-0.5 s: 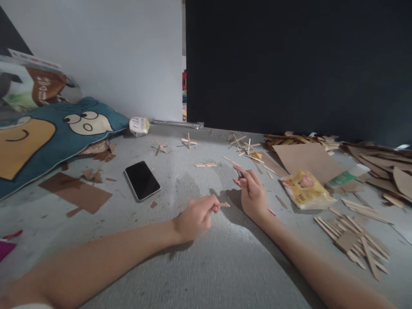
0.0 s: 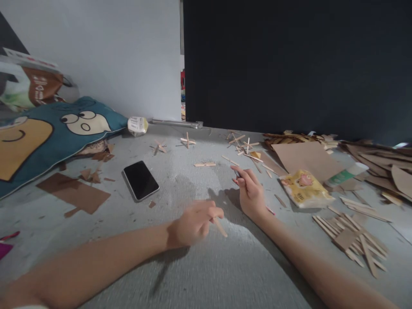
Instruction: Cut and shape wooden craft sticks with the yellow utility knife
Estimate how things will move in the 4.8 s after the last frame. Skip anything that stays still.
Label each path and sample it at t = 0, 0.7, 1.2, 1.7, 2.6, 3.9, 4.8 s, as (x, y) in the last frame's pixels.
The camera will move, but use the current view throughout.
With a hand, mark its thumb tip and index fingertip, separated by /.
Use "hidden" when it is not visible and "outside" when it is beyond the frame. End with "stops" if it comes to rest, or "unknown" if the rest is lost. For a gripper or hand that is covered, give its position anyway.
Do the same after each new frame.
wooden craft stick: (218, 226) (212, 179) (216, 180) (215, 183) (215, 182) stops
yellow utility knife: (239, 176) (231, 193) (226, 190) (225, 192) (224, 192) (224, 187) (222, 188)
left hand: (213, 213)/(217, 225) (215, 182)/(213, 198) (219, 184)/(214, 198) (219, 190)/(212, 203) (217, 193)/(211, 202) (217, 185)/(208, 197) (217, 183)/(210, 195)
right hand: (240, 178)/(230, 169) (230, 196)/(218, 181) (226, 192)/(215, 186) (226, 193)/(215, 188) (223, 192)/(217, 191) (223, 183)/(224, 188) (216, 188)/(219, 192)

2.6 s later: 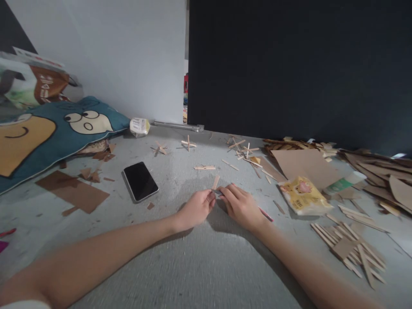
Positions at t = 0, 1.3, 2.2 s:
left hand: (216, 197)/(210, 205) (216, 189)/(207, 201) (217, 187)/(210, 198)
right hand: (222, 196)/(216, 195) (223, 187)/(223, 192) (216, 192)/(219, 196)

